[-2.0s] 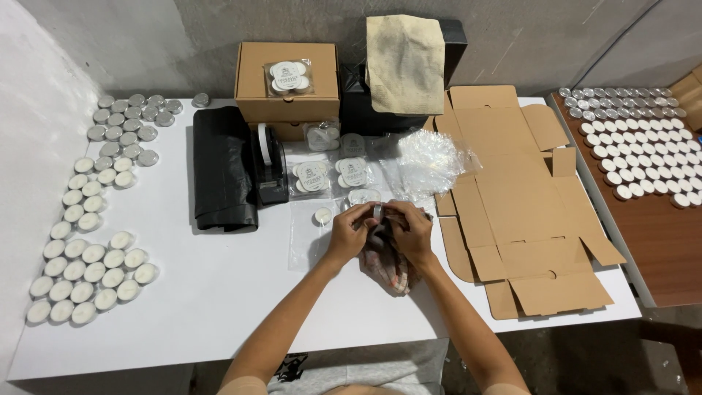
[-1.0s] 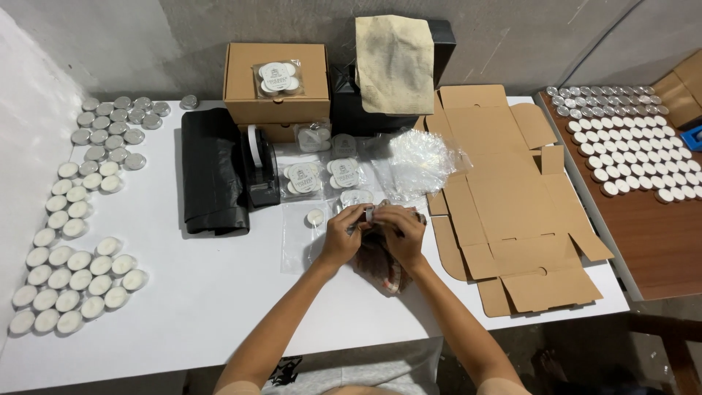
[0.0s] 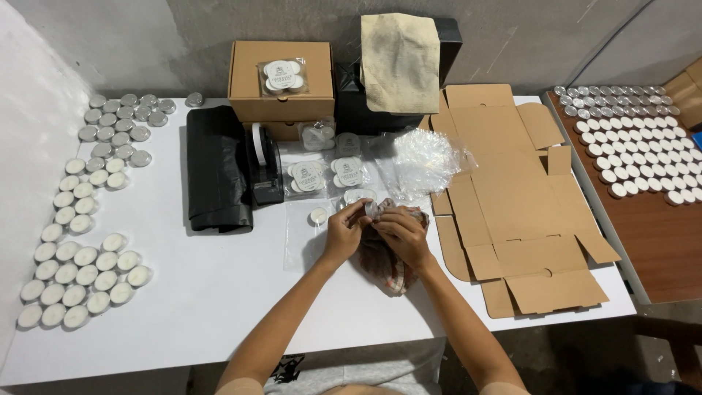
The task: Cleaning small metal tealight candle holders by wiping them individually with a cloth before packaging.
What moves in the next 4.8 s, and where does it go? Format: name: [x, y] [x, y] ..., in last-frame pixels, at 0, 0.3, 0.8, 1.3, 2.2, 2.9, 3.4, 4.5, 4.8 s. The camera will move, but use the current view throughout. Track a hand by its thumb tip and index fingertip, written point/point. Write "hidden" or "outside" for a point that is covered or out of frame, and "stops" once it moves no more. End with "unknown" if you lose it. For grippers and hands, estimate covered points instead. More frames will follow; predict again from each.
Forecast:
patterned wiping cloth: [388, 260] [384, 260] [384, 261] [386, 259] [388, 259] [389, 261] [389, 261] [393, 252] [411, 234]
white tealight in metal cup: [372, 210] [375, 214] [373, 216] [373, 211] [376, 219] [369, 212] [378, 218] [382, 214] [340, 218]
left hand: [367, 214]/[371, 198] [373, 219]/[375, 202] [376, 220]/[375, 204] [370, 217]/[372, 203] [371, 218]/[375, 205] [370, 213]/[366, 198] [373, 219]/[378, 206] [382, 223]/[382, 207] [346, 228]/[346, 204]
right hand: [374, 222]/[375, 225] [385, 211]/[383, 207] [384, 209]/[378, 206] [375, 220]/[372, 221] [389, 207]/[380, 206] [379, 221]/[381, 210] [387, 209]/[381, 206] [405, 197]/[397, 198] [443, 187]/[445, 183]

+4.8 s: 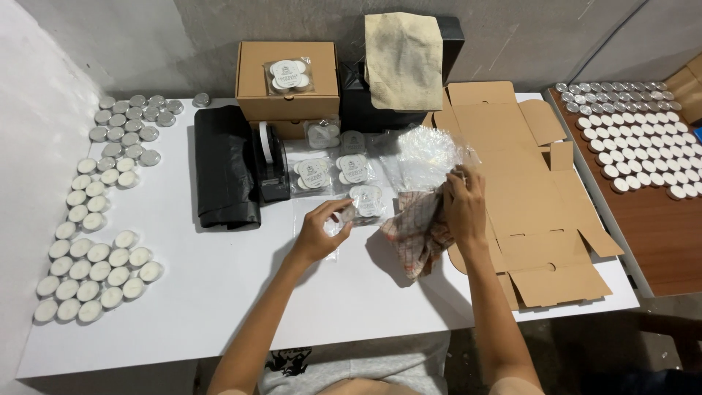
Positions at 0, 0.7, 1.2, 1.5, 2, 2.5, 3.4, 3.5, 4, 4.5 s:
white tealight in metal cup: [347, 214] [294, 255] [311, 267] [314, 267] [315, 266] [321, 260] [304, 262] [305, 260] [280, 241] [280, 241]
left hand: [352, 223]/[352, 200] [321, 253]/[313, 224] [331, 258]/[323, 228] [327, 271]/[318, 240] [308, 253]/[308, 252] [296, 251]/[298, 241] [302, 248]/[299, 242] [301, 249]/[298, 242] [299, 250]/[300, 246] [297, 254]/[300, 250]
right hand: [448, 183]/[450, 178] [385, 256]/[370, 245] [331, 264]/[325, 239] [334, 262]/[329, 241] [333, 263]/[330, 242] [336, 259]/[337, 238] [324, 258]/[323, 244] [324, 257]/[322, 243] [319, 270]/[320, 256] [319, 262]/[324, 249]

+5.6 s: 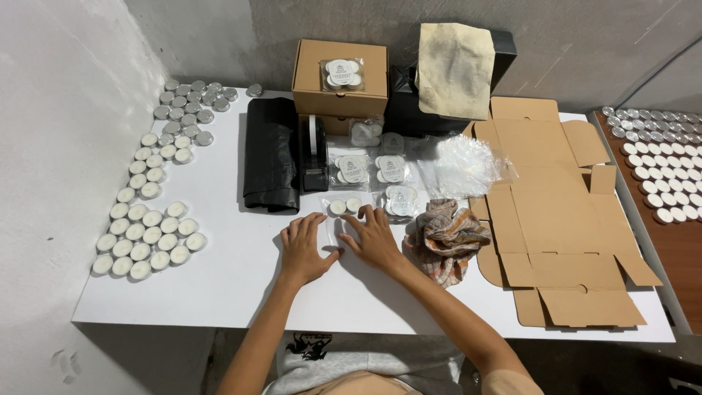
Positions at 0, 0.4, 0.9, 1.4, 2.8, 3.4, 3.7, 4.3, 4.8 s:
patterned wiping cloth: [449, 238] [449, 238] [449, 238] [449, 238] [449, 238] [435, 242] [431, 247] stops
white tealight in metal cup: [196, 241] [196, 241] [196, 241] [196, 241] [243, 226] [380, 205] [433, 206] [441, 208] [443, 211]
left hand: [337, 254]/[325, 219] [336, 254]/[332, 216] [333, 256]/[333, 218] [335, 243]/[328, 211] [251, 234]/[243, 216] [379, 217]/[377, 197] [431, 215]/[432, 197] [436, 219]/[439, 200] [437, 222]/[441, 204]
right hand: [339, 235]/[344, 220] [348, 233]/[358, 220] [346, 237]/[347, 214] [341, 239]/[344, 212] [345, 241]/[347, 215] [437, 233]/[436, 209] [438, 204]/[441, 201] [448, 217]/[442, 203] [447, 210]/[443, 206]

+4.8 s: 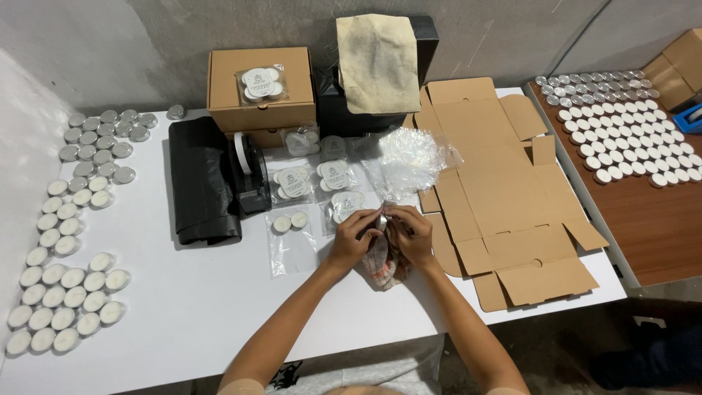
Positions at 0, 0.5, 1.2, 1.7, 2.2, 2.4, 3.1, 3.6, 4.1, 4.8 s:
right hand: [391, 214]/[384, 211] [394, 211]/[383, 213] [376, 227]/[375, 226] [380, 228]/[380, 230] [392, 212]/[385, 208] [388, 220]/[381, 213] [382, 226]/[377, 227] [381, 228]/[381, 226] [391, 214]/[384, 215] [392, 213]/[383, 213]

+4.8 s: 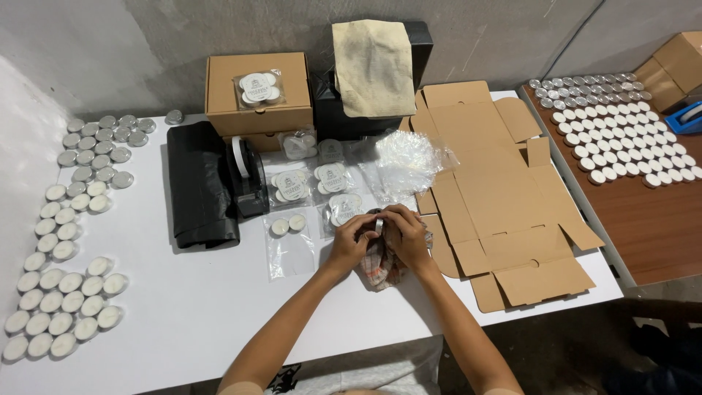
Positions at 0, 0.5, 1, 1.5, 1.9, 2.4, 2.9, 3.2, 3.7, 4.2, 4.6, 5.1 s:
left hand: [378, 229]/[377, 217] [378, 228]/[377, 215] [368, 220]/[366, 208] [370, 223]/[372, 209] [374, 225]/[374, 211] [369, 221]/[371, 208] [376, 227]/[378, 214] [376, 227]/[377, 214] [380, 229]/[380, 217] [375, 230]/[376, 217] [376, 232]/[374, 217] [374, 225]/[374, 209]
right hand: [390, 214]/[380, 214] [388, 216]/[386, 205] [379, 227]/[381, 214] [379, 221]/[382, 220] [384, 220]/[378, 211] [378, 228]/[373, 224] [385, 222]/[384, 220] [387, 221]/[381, 214] [386, 218]/[379, 213] [380, 226]/[376, 223] [375, 235]/[375, 234] [381, 224]/[382, 220]

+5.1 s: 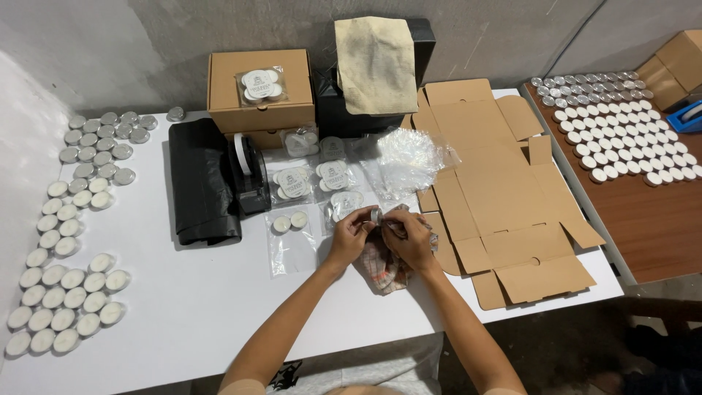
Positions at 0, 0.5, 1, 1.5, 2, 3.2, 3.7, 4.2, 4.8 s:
right hand: [383, 221]/[384, 217] [388, 215]/[388, 213] [382, 222]/[386, 219] [381, 229]/[378, 226] [393, 217]/[398, 212] [375, 231]/[376, 227] [384, 221]/[390, 215] [388, 216]/[387, 213] [387, 215]/[389, 208]

